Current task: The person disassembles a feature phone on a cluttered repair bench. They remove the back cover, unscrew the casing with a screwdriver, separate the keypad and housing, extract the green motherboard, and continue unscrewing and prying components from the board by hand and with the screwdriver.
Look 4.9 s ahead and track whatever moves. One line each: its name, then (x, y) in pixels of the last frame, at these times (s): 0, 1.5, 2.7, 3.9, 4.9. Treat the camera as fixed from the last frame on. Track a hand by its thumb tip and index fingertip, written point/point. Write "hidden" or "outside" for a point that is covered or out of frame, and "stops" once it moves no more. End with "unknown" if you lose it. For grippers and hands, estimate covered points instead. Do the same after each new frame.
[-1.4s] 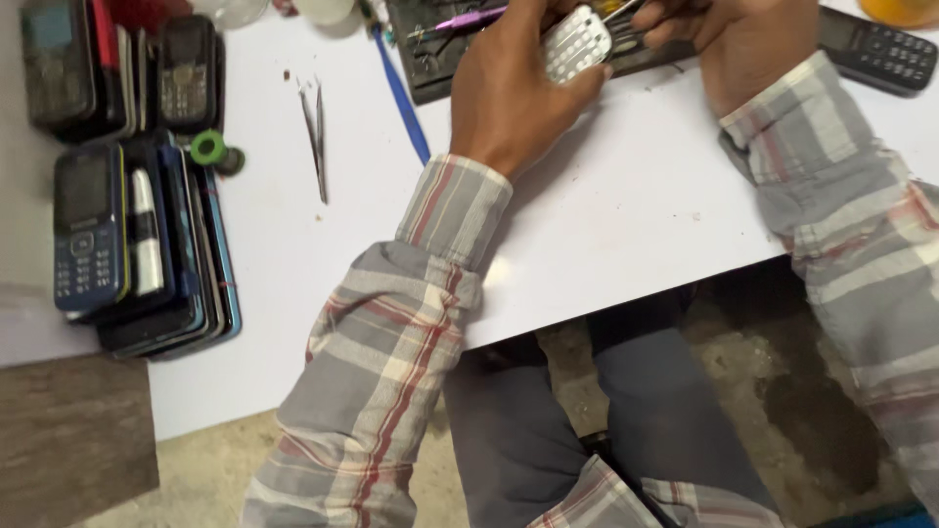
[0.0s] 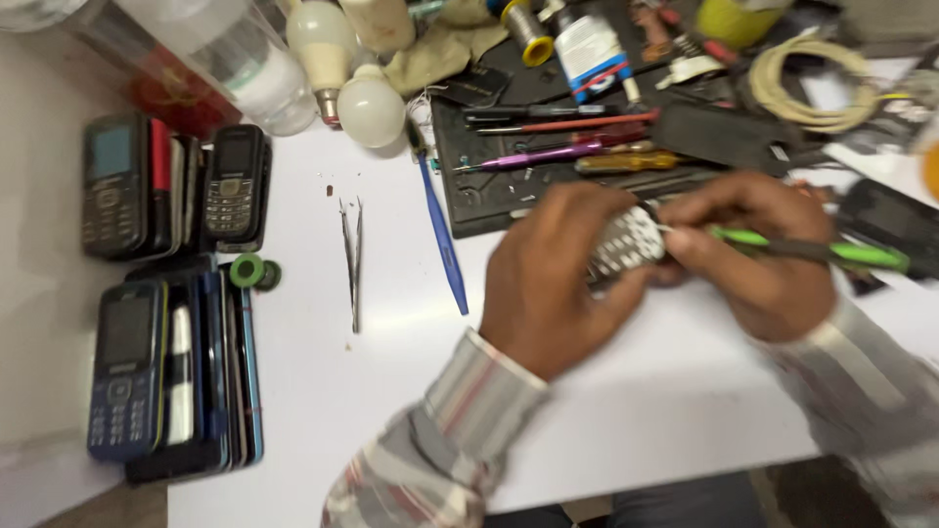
green phone motherboard with screen and keypad contacts: (622, 245) (567, 228) (553, 215) (564, 251) (568, 262)
black phone housing with metal plate: (622, 249) (567, 233) (553, 217) (564, 251) (565, 262)
green and black screwdriver: (800, 248) (845, 108) hidden (616, 317) (616, 317)
left hand: (636, 275)/(618, 212) (595, 264)/(569, 177) (510, 195)/(548, 176) (531, 204)/(590, 228) (541, 213)/(603, 257)
right hand: (687, 243)/(690, 222) (777, 79)/(707, 140) (602, 287)/(600, 217) (649, 180)/(622, 155) (610, 212)/(609, 179)

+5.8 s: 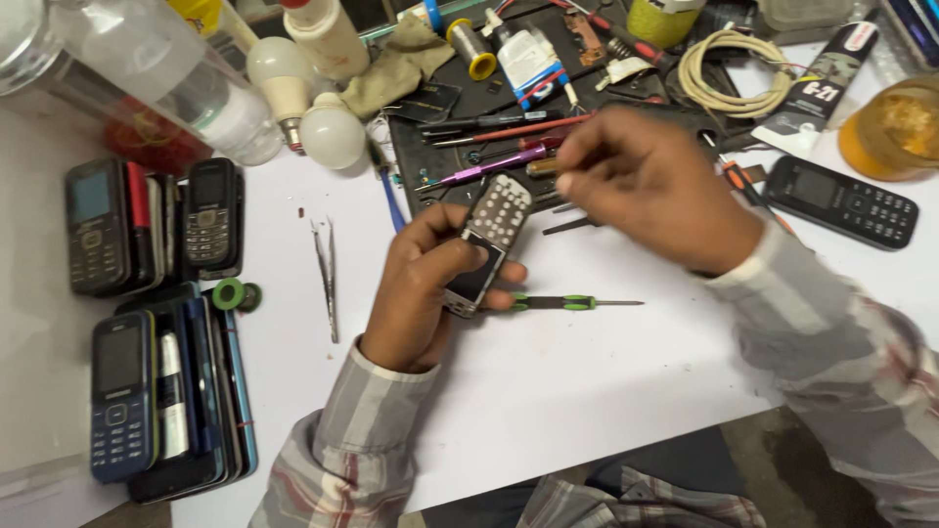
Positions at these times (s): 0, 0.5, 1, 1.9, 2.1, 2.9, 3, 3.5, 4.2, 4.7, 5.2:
green phone motherboard with screen and keypad contacts: (486, 243) (503, 239) (464, 223) (494, 235) (501, 238) (494, 241) (495, 241) (492, 240) (479, 234) stops
black phone housing with metal plate: (483, 243) (506, 240) (466, 226) (495, 236) (502, 240) (494, 242) (495, 242) (492, 242) (479, 235) stops
orange and black screwdriver: (744, 183) (748, 179) (732, 236) (639, 179) (648, 164) (636, 159) (639, 137) (623, 131) (618, 211) (612, 211) (595, 229)
left hand: (475, 248)/(487, 226) (496, 247)/(474, 221) (475, 214)/(475, 194) (530, 252)/(506, 200) (534, 263)/(512, 206) (540, 267)/(505, 216) (542, 267)/(507, 215) (544, 273)/(505, 204) (536, 260)/(496, 206) (536, 262)/(495, 208) (528, 259)/(487, 201)
right hand: (569, 190)/(571, 168) (732, 188)/(758, 163) (739, 183)/(711, 170) (585, 189)/(567, 169) (596, 177)/(588, 154) (576, 172)/(572, 156) (591, 154)/(578, 152) (598, 138)/(571, 146) (558, 233)/(558, 220) (554, 225)/(557, 210) (542, 239)/(545, 214)

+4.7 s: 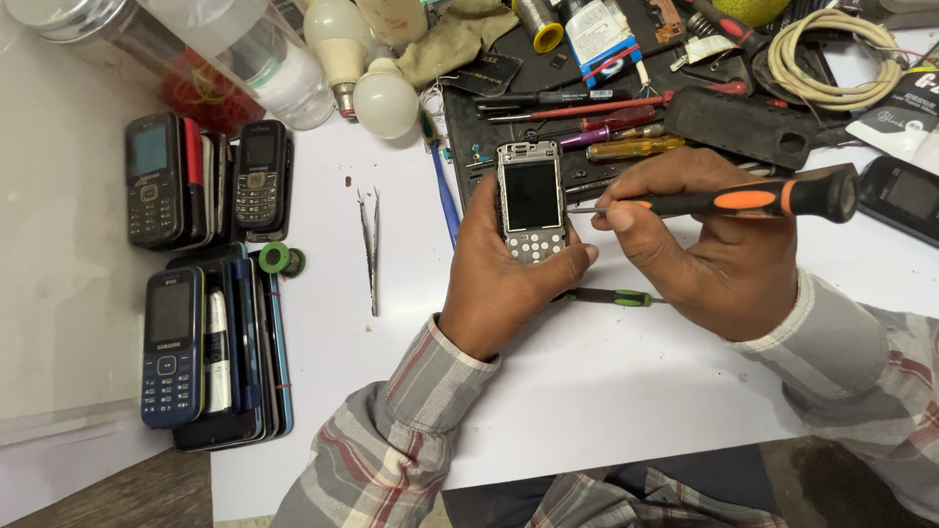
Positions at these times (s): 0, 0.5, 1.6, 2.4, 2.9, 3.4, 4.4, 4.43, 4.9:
green phone motherboard with screen and keypad contacts: (534, 217) (536, 220) (531, 222) (502, 202) (515, 203) (546, 183) (536, 200) (537, 200) (532, 215)
black phone housing with metal plate: (534, 219) (536, 221) (533, 225) (509, 207) (518, 209) (543, 191) (544, 207) (544, 207) (538, 229)
orange and black screwdriver: (712, 202) (687, 220) (692, 129) (678, 141) (589, 221) (627, 155) (600, 182) (599, 182) (598, 197)
left hand: (590, 251)/(550, 190) (581, 247)/(542, 182) (567, 241)/(540, 181) (536, 209)/(525, 181) (546, 204)/(539, 173) (503, 178)/(561, 160) (561, 199)/(541, 191) (566, 201)/(541, 194) (547, 199)/(523, 203)
right hand: (619, 213)/(622, 197) (603, 228)/(607, 200) (666, 131)/(627, 151) (629, 185)/(619, 198) (563, 272)/(572, 264) (618, 201)/(588, 197) (589, 201)/(565, 221) (586, 205)/(563, 224) (578, 250)/(589, 244)

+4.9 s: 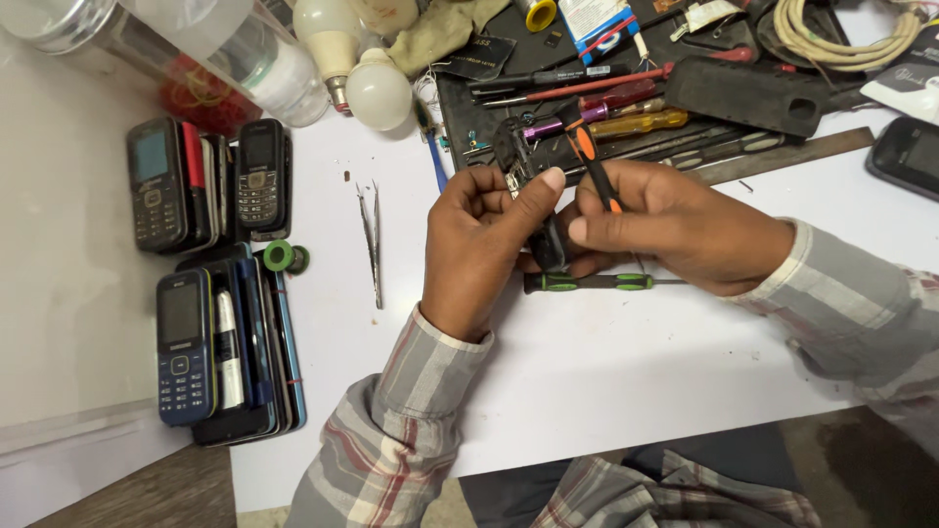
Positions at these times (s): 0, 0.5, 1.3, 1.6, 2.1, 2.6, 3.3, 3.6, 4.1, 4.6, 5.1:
green phone motherboard with screen and keypad contacts: (531, 198) (519, 188) (528, 194) (528, 194) (526, 160) (526, 155) (590, 119) (558, 217) (584, 255) (618, 250) (625, 257)
black phone housing with metal plate: (538, 213) (521, 199) (522, 200) (523, 201) (511, 189) (523, 185) (462, 165) (437, 167) (457, 169) (460, 171) (469, 170)
orange and black screwdriver: (599, 176) (616, 157) (611, 171) (603, 204) (627, 154) (631, 136) (673, 107) (634, 176) (675, 220) (699, 207) (704, 188)
left hand: (545, 181)/(523, 186) (503, 155)/(516, 188) (493, 154)/(538, 179) (500, 154)/(530, 185) (515, 169)/(511, 196) (551, 192)/(520, 200) (465, 151)/(473, 151) (471, 155)/(442, 145) (499, 188)/(467, 175) (492, 195)/(440, 144) (493, 192)/(448, 135)
right hand: (580, 231)/(591, 225) (583, 238)/(609, 211) (584, 232)/(593, 199) (584, 238)/(596, 205) (592, 218)/(606, 200) (587, 211)/(627, 192) (648, 132)/(623, 143) (621, 226)/(619, 235) (654, 266)/(658, 267) (682, 247)/(673, 259) (682, 237)/(694, 249)

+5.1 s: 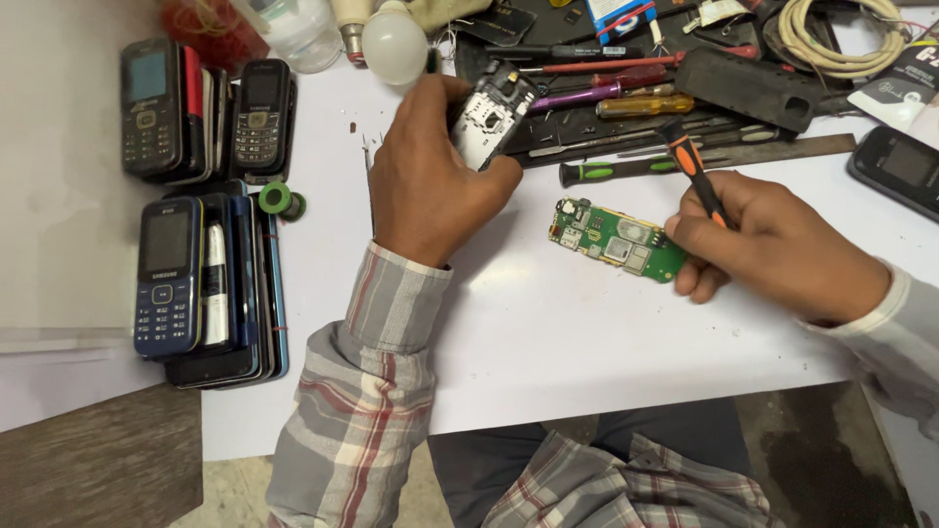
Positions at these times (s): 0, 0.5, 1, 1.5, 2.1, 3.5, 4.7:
green phone motherboard with screen and keypad contacts: (618, 241) (610, 226) (615, 229) (615, 229) (614, 237) (608, 256) (578, 186)
black phone housing with metal plate: (489, 123) (496, 128) (507, 132) (565, 80) stops
orange and black screwdriver: (698, 179) (673, 194) (680, 55) (630, 80) (619, 120) (649, 111) (649, 111)
left hand: (500, 159)/(461, 97) (501, 161)/(467, 69) (505, 165)/(469, 59) (556, 216)/(561, 153) (581, 268)/(595, 185) (570, 290)/(584, 197) (560, 215)/(525, 95)
right hand: (673, 226)/(682, 239) (661, 243)/(714, 242) (684, 84)/(692, 78) (662, 99)/(652, 80) (636, 129)/(625, 108) (685, 105)/(697, 88) (604, 238)/(607, 143)

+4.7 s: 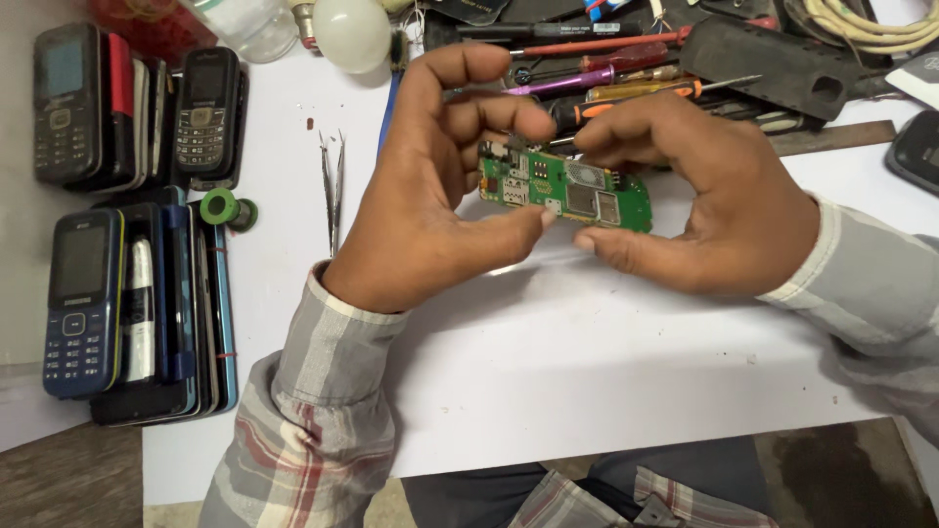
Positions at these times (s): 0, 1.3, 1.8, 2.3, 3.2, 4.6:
green phone motherboard with screen and keypad contacts: (565, 186) (473, 110) (459, 106) (453, 104) (412, 93) (391, 89)
black phone back cover: (766, 69) (766, 57) outside outside outside outside
left hand: (542, 222)/(497, 78) (443, 95)/(482, 51) (429, 95)/(465, 49) (424, 89)/(462, 46) (364, 71)/(428, 39) (341, 67)/(408, 32)
right hand: (596, 248)/(597, 135) (734, 114)/(742, 15) (773, 53)/outside (782, 26)/outside outside (790, 39)/outside

